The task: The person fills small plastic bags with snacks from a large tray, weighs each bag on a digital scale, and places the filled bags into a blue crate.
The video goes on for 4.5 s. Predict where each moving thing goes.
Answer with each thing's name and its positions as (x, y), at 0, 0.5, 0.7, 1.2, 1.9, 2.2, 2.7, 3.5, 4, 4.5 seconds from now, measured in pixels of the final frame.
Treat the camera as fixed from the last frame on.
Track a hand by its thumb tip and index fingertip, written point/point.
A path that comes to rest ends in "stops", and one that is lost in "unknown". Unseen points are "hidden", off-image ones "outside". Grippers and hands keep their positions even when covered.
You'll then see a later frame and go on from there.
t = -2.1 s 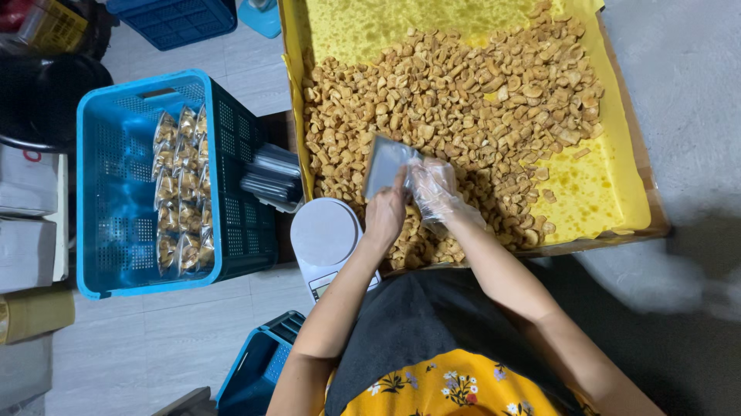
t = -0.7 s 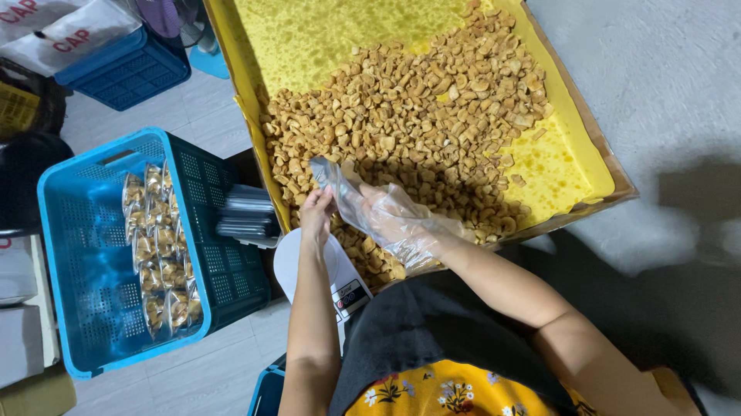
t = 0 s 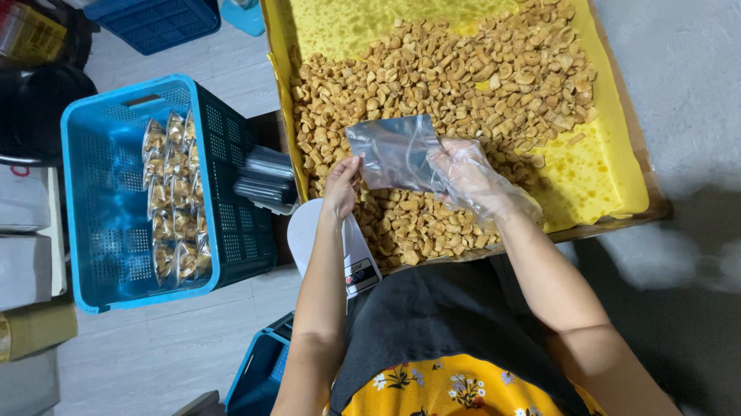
clear stand-up plastic pouch: (396, 154) (398, 161) (398, 159) (392, 160) (382, 135) (373, 146) (358, 164) (425, 156) (409, 155) (370, 169)
handful of golden snacks: hidden hidden hidden hidden hidden hidden (428, 174) (432, 130) hidden hidden
left hand: (353, 160)/(359, 159) (361, 160)/(370, 163) (360, 158)/(368, 159) (358, 159)/(366, 164) (359, 156)/(385, 123) (350, 165)/(371, 124) (337, 186)/(350, 142) (419, 173)/(416, 140) (413, 169)/(397, 130) (355, 207)/(350, 152)
right hand: (421, 152)/(428, 164) (418, 162)/(411, 170) (422, 158)/(420, 170) (422, 163)/(415, 171) (425, 106)/(435, 67) (394, 155)/(415, 111) (436, 189)/(439, 157) (459, 112)/(441, 93) (531, 102)/(490, 85) (424, 215)/(426, 178)

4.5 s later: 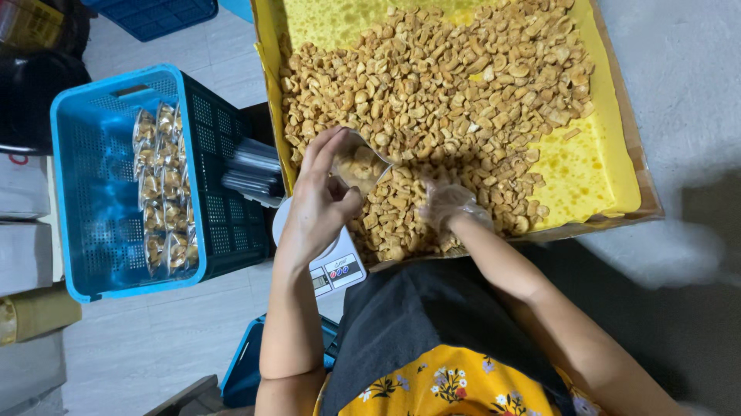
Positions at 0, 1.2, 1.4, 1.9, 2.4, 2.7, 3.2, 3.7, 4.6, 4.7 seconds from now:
clear stand-up plastic pouch: (360, 163) (414, 144) (413, 150) (388, 164) (391, 166) (391, 158) (395, 149) (385, 162) stops
handful of golden snacks: hidden hidden hidden hidden (453, 164) (452, 140) (394, 135) hidden hidden hidden
handful of golden snacks: hidden hidden hidden hidden hidden hidden hidden hidden (431, 134) (409, 124)
left hand: (345, 201)/(340, 145) (416, 163)/(404, 118) (404, 167)/(405, 123) (376, 178)/(374, 135) (381, 183)/(380, 136) (380, 181)/(377, 132) (397, 170)/(386, 124) (370, 176)/(371, 134) (373, 177)/(372, 130) (381, 174)/(377, 125)
right hand: (419, 210)/(422, 172) (424, 95)/(411, 80) (489, 70)/(485, 67) (458, 188)/(460, 144) (441, 189)/(439, 150) (436, 137)/(431, 118) (411, 129)/(392, 85) (424, 166)/(432, 158) (429, 131)/(423, 109) (410, 120)/(406, 101)

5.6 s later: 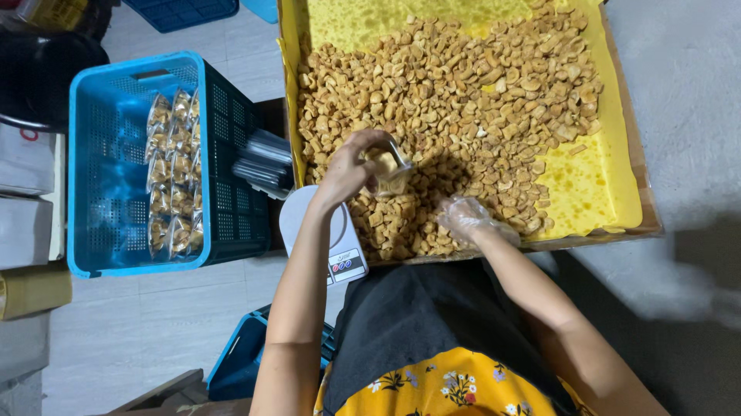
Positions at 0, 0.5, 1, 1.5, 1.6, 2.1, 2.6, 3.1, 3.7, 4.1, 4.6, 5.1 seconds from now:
clear stand-up plastic pouch: (388, 165) (393, 161) (393, 166) (321, 179) (303, 190) (254, 223) (251, 221) (262, 214) (309, 198) (359, 229) (344, 186) (362, 157)
left hand: (381, 166)/(389, 136) (374, 171)/(385, 135) (367, 181)/(384, 146) (305, 197)/(305, 158) (282, 211)/(277, 171) (242, 225)/(221, 203) (196, 227)/(206, 238) (273, 246)/(252, 223) (277, 146)/(262, 152) (329, 181)/(316, 182) (319, 177)/(316, 177) (358, 154)/(354, 155)
right hand: (439, 220)/(443, 205) (446, 161)/(431, 153) (446, 113)/(447, 89) (360, 171)/(347, 154) (334, 171)/(322, 154) (296, 192)/(287, 180) (331, 157)/(323, 142) (337, 163)/(329, 150) (302, 140)/(287, 125) (355, 179)/(344, 162) (408, 147)/(396, 140) (424, 215)/(424, 208)

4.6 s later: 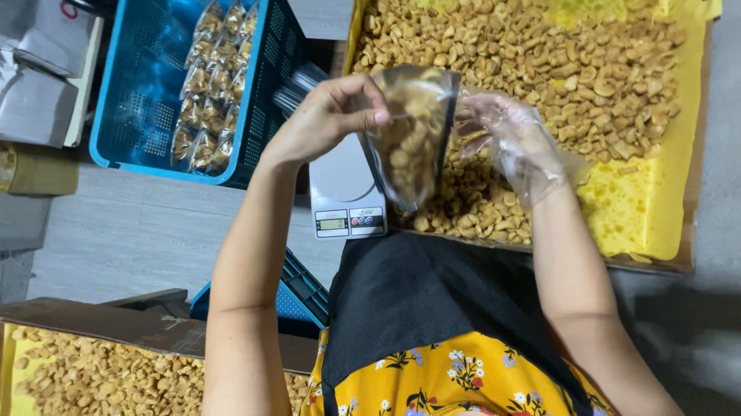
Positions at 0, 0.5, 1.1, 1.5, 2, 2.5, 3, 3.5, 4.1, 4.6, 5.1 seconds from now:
clear stand-up plastic pouch: (410, 134) (424, 117) (421, 141) (428, 110) (426, 190) (408, 192) (415, 195) (401, 190) (428, 55) (422, 4) (422, 8)
left hand: (386, 120)/(382, 119) (420, 113)/(415, 113) (420, 141)/(419, 136) (401, 89)/(400, 88) (415, 124)/(410, 122) (387, 137)/(394, 140) (410, 138)/(403, 138) (414, 122)/(415, 119) outside (437, 61)/(391, 2) (431, 75)/(386, 11)
right hand: (482, 114)/(469, 105) (459, 197)/(461, 190) (442, 107)/(444, 101) (503, 95)/(495, 85) (454, 129)/(438, 109) (444, 138)/(418, 118) (424, 137)/(422, 121) (435, 131)/(427, 122) (472, 110)/(461, 88) (444, 114)/(447, 95) (452, 104)/(446, 98)

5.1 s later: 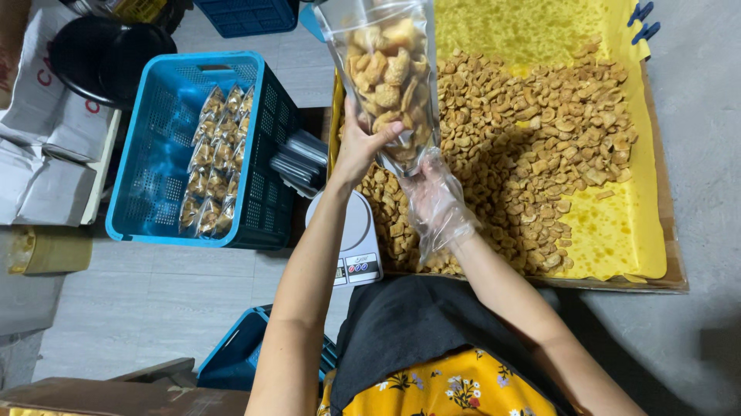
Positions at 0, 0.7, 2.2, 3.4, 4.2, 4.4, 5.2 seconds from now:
clear stand-up plastic pouch: (389, 81) (383, 108) (398, 141) (417, 229) (400, 217) (391, 142) (398, 112)
left hand: (402, 132)/(361, 85) (397, 142)/(393, 120) (403, 182)/(388, 149) (412, 248)/(396, 185) (386, 182)/(384, 184) (361, 124)/(356, 132) (388, 139)/(388, 86)
right hand: (426, 153)/(421, 149) (435, 176)/(419, 171) (479, 81)/(466, 62) (458, 173)/(445, 165) (440, 168)/(425, 148) (472, 150)/(458, 148) (435, 174)/(418, 167)

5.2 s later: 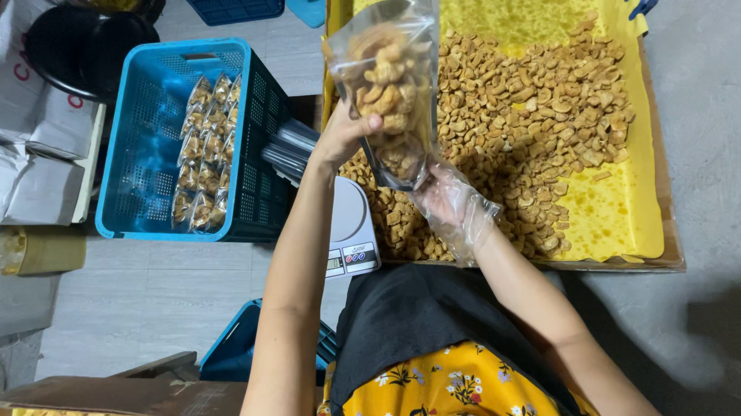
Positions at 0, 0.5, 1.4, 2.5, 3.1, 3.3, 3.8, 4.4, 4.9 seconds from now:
clear stand-up plastic pouch: (391, 96) (394, 97) (368, 72) (351, 97) (336, 118) (365, 125) (383, 131) (378, 129) (406, 206)
golden snack piece: hidden hidden hidden hidden (436, 201) (441, 80) (388, 99) hidden hidden
left hand: (382, 124)/(380, 69) (363, 135)/(352, 69) (394, 97)/(312, 76) (386, 141)/(371, 107) (369, 163)/(353, 134) (389, 171)/(369, 134) (402, 176)/(393, 144) (396, 179)/(386, 139) (409, 255)/(413, 226)
right hand: (431, 159)/(414, 153) (429, 163)/(413, 157) (421, 148)/(419, 136) (422, 169)/(411, 148) (429, 193)/(428, 200) (473, 103)/(451, 71) (396, 84)/(379, 84) (426, 105)/(426, 86) (425, 171)/(413, 161)

